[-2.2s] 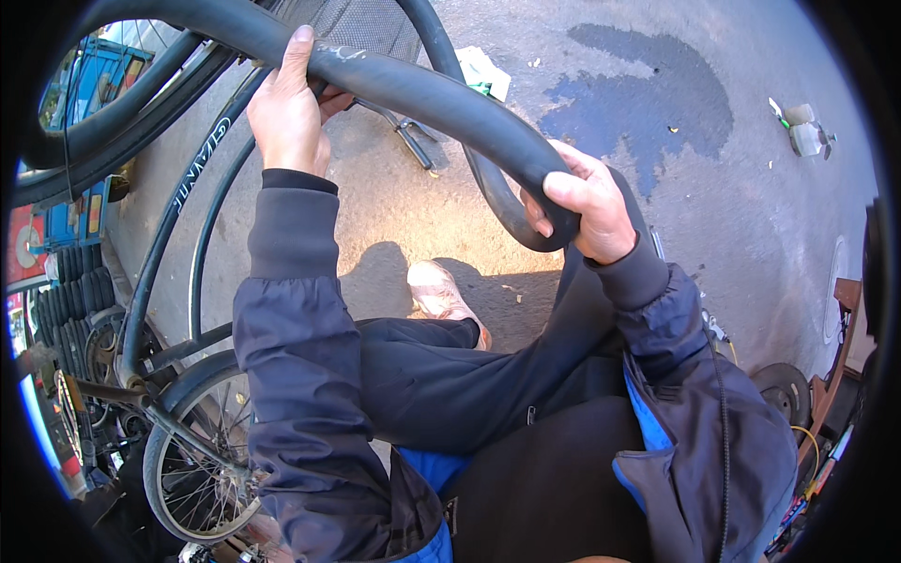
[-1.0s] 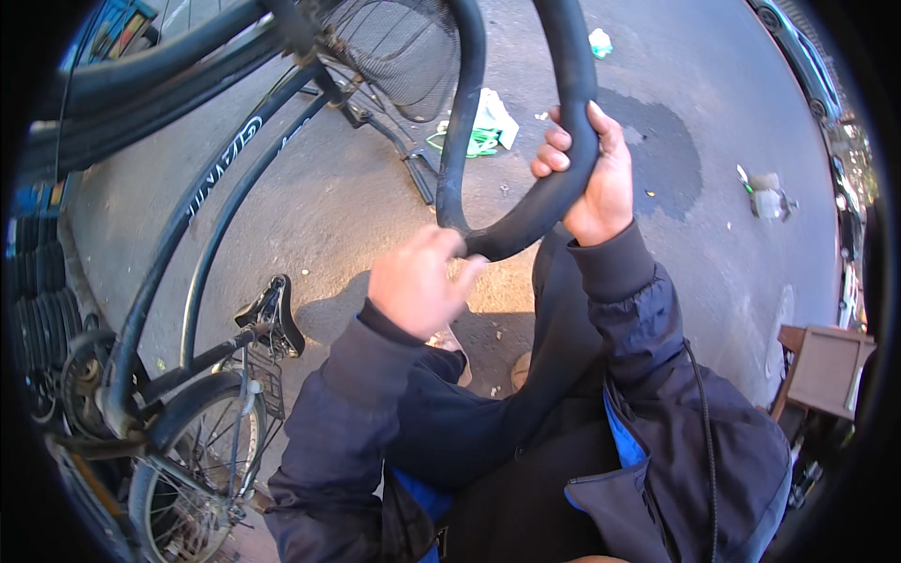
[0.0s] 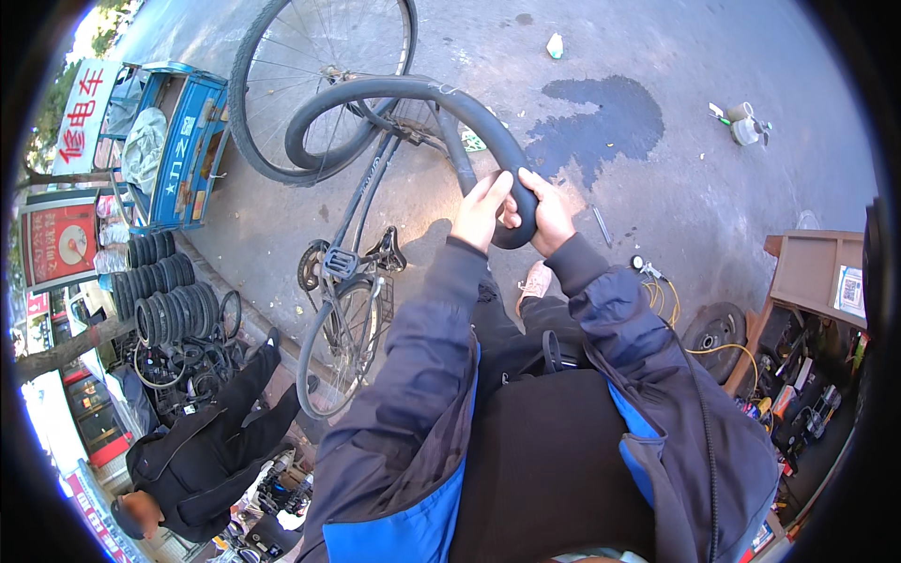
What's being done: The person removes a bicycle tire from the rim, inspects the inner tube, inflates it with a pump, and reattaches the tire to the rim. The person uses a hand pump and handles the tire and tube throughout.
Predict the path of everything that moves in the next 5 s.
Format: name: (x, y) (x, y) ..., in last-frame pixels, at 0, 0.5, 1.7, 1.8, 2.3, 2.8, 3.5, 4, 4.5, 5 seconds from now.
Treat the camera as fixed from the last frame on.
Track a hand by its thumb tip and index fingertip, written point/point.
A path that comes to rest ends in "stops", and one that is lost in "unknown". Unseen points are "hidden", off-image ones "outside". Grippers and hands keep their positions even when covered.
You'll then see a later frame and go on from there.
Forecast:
black bicycle inner tube: (448, 96) (463, 100) (387, 160) (372, 176) (366, 133) (321, 220) (289, 183) (336, 152) (346, 144) (357, 137)
left hand: (504, 178)/(512, 181) (519, 170)/(516, 166) (402, 291)/(403, 267) (397, 296)/(398, 274) (306, 267)/(329, 220) (315, 358)/(322, 344) (242, 329)/(251, 318) (242, 307)/(253, 298) (237, 300)/(246, 291) (244, 291)/(252, 280)
right hand: (525, 171)/(511, 184) (532, 164)/(502, 175) (443, 214)/(444, 225) (445, 211)/(443, 223) (417, 32)/(420, 66) (409, 302)/(417, 291) (237, 311)/(219, 300) (247, 290)/(239, 273) (247, 284)/(239, 266) (242, 274)/(237, 256)

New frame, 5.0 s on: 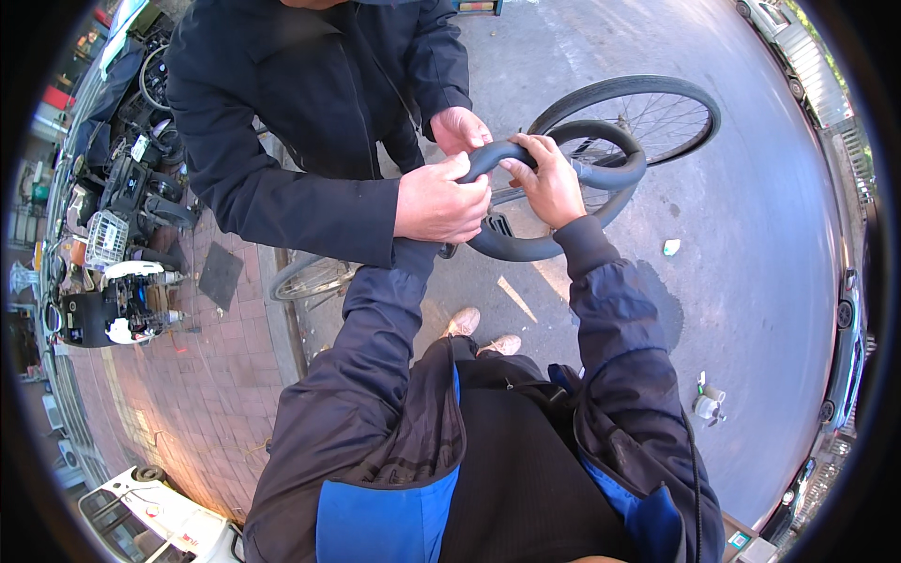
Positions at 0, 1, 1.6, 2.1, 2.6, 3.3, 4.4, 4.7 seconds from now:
black bicycle inner tube: (580, 172) (544, 114) (544, 114) hidden hidden hidden hidden hidden
left hand: (454, 160)/(477, 166) (437, 284)/(444, 287) (546, 338)/(540, 336) (580, 458)/(577, 453) (603, 508)/(603, 507) (566, 545)/(564, 542) (395, 558)/(395, 554) (385, 531)/(386, 525)
right hand: (506, 162)/(512, 144) (596, 258)/(611, 227) (595, 534)/(600, 532) outside outside outside (273, 505)/(271, 498) (306, 511)/(303, 501)

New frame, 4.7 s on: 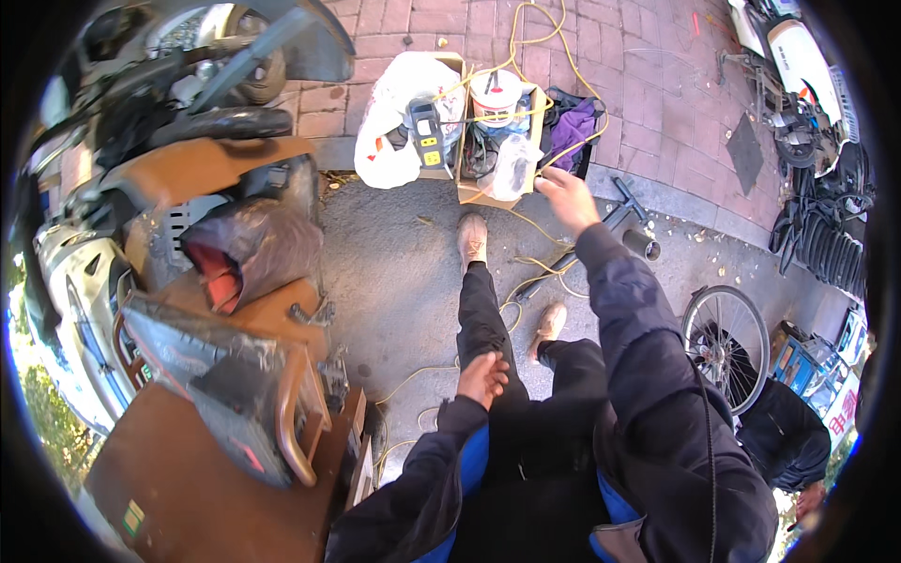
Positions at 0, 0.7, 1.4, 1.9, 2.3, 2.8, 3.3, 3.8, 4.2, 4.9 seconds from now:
green rotary tool with power cord: hidden hidden (535, 180) (618, 303) (638, 417) (652, 445) (677, 398) (674, 270) (575, 209) (555, 201)
red and black adapter lead: hidden hidden (487, 140) (495, 178) (501, 206) (506, 239) (503, 203) (492, 178) (510, 182) (505, 185)
left hand: (487, 356)/(497, 356) (461, 356)/(479, 355) (485, 349)/(500, 351) (507, 323)/(528, 319) (551, 333)/(569, 321) (536, 296)/(557, 302) (527, 235)/(542, 240) (534, 217)/(531, 209) (551, 229)/(539, 224) (536, 205)/(543, 220)
right hand: (539, 182)/(545, 171) (477, 138)/(480, 139) (538, 203)/(544, 217) (620, 354)/(619, 354) (632, 470)/(631, 456) (647, 485)/(649, 473) (677, 440)/(680, 439) (671, 296)/(661, 300) (550, 247)/(559, 239) (546, 239)/(547, 237)

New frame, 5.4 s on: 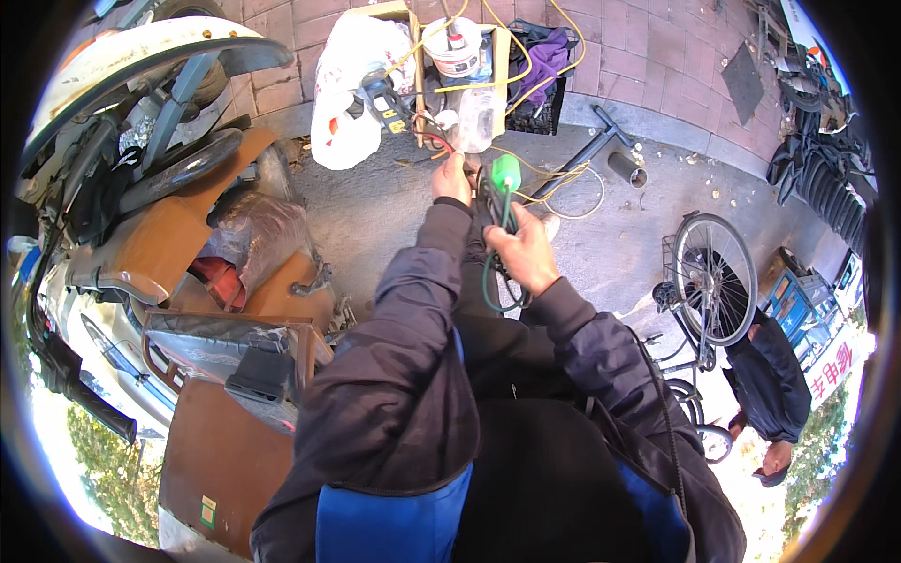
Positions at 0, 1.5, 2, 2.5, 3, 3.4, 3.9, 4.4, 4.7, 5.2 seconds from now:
green rotary tool with power cord: (505, 173) (632, 269) (632, 305) (549, 437) (529, 492) (520, 498) (468, 509) (474, 510) (468, 514) outside
red and black adapter lead: (441, 141) (422, 121) hidden hidden hidden hidden hidden hidden hidden hidden
left hand: (462, 151)/(478, 167) (456, 155)/(447, 158) (478, 310)/(470, 292) (491, 446)/(528, 406) (477, 467)/(499, 451) (490, 464)/(525, 449) (457, 509)/(457, 499) (460, 508)/(461, 498) (460, 521)/(458, 513) outside
right hand: (492, 226)/(492, 217) (618, 298)/(614, 293) (615, 338)/(609, 325) (560, 450)/(551, 442) (550, 494)/(539, 487) (543, 502)/(535, 496) (518, 507)/(497, 500) (519, 503)/(504, 507) (522, 504)/(515, 505) (507, 485)/(502, 480)

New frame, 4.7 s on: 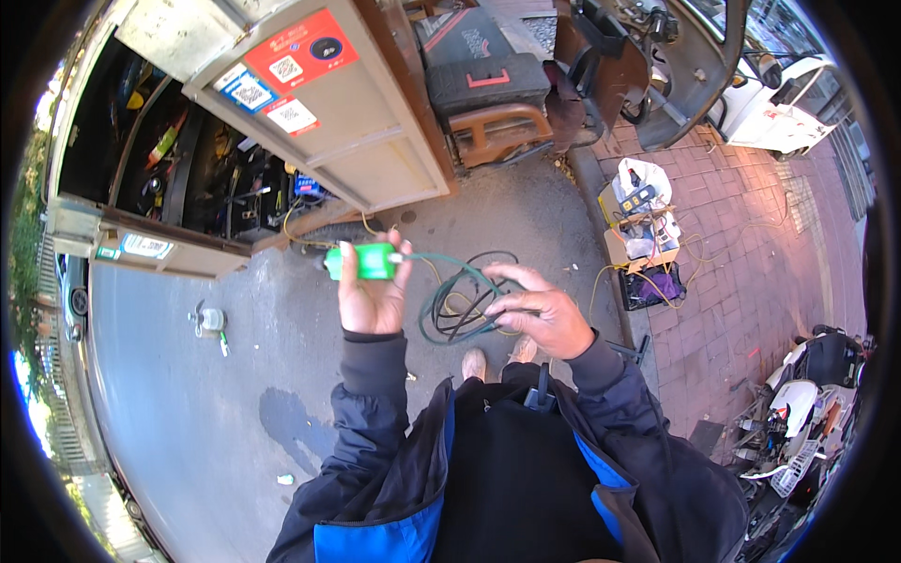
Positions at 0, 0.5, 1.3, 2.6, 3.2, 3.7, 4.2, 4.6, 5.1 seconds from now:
green rotary tool with power cord: (362, 262) (150, 302) (406, 356) (414, 325) (257, 362) (215, 410) (273, 428) (326, 395) (387, 352)
left hand: (340, 245)/(368, 238) (107, 316)/(132, 261) (425, 372)/(427, 341) (427, 330)/(428, 320) (245, 375)/(251, 368) (208, 426)/(212, 413) (249, 472)/(254, 475) (300, 444)/(309, 443) (385, 341)/(380, 341)
right hand: (504, 323)/(495, 313) (572, 265)/(571, 259) (566, 224)/(561, 235) (546, 208)/(540, 214) (492, 186)/(483, 195) (485, 200)/(485, 204) (551, 180)/(551, 183) (556, 157)/(557, 163) (505, 157)/(504, 158)

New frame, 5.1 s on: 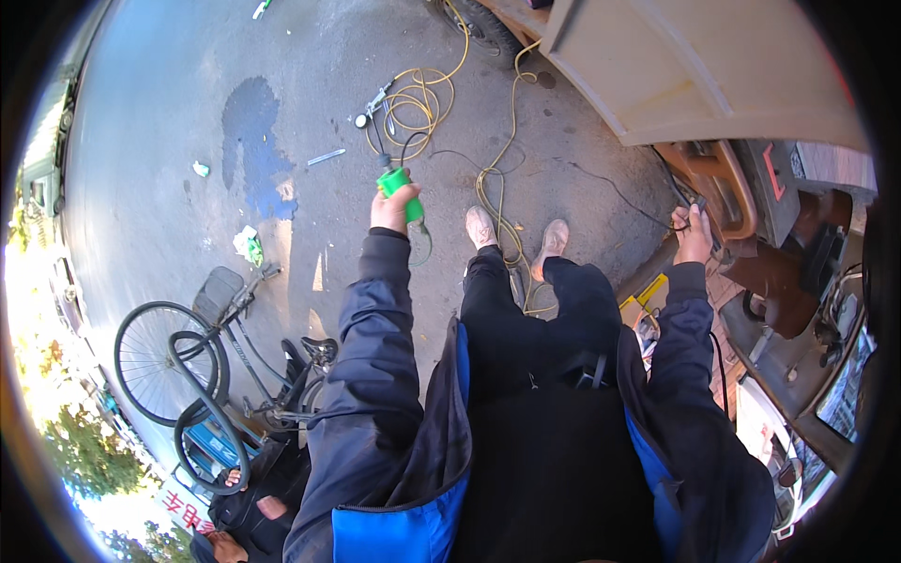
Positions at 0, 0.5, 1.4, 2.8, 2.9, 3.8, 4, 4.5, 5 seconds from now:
green rotary tool with power cord: (401, 196) (442, 171) (461, 136) (498, 159) (496, 158) (470, 129) (465, 128) (465, 121) (471, 114)
left hand: (412, 186)/(406, 175) (449, 160)/(449, 162) (461, 118)/(458, 117) (473, 129)/(470, 131) (473, 129)/(470, 131) (474, 115)/(469, 116) (469, 115)/(465, 116) (470, 109)/(467, 109) (476, 103)/(473, 103)
right hand: (694, 207)/(689, 201) (647, 179)/(641, 178) (686, 153)/(675, 147) (685, 169)/(679, 168) (688, 164)/(682, 163) (702, 155)/(707, 147) stops

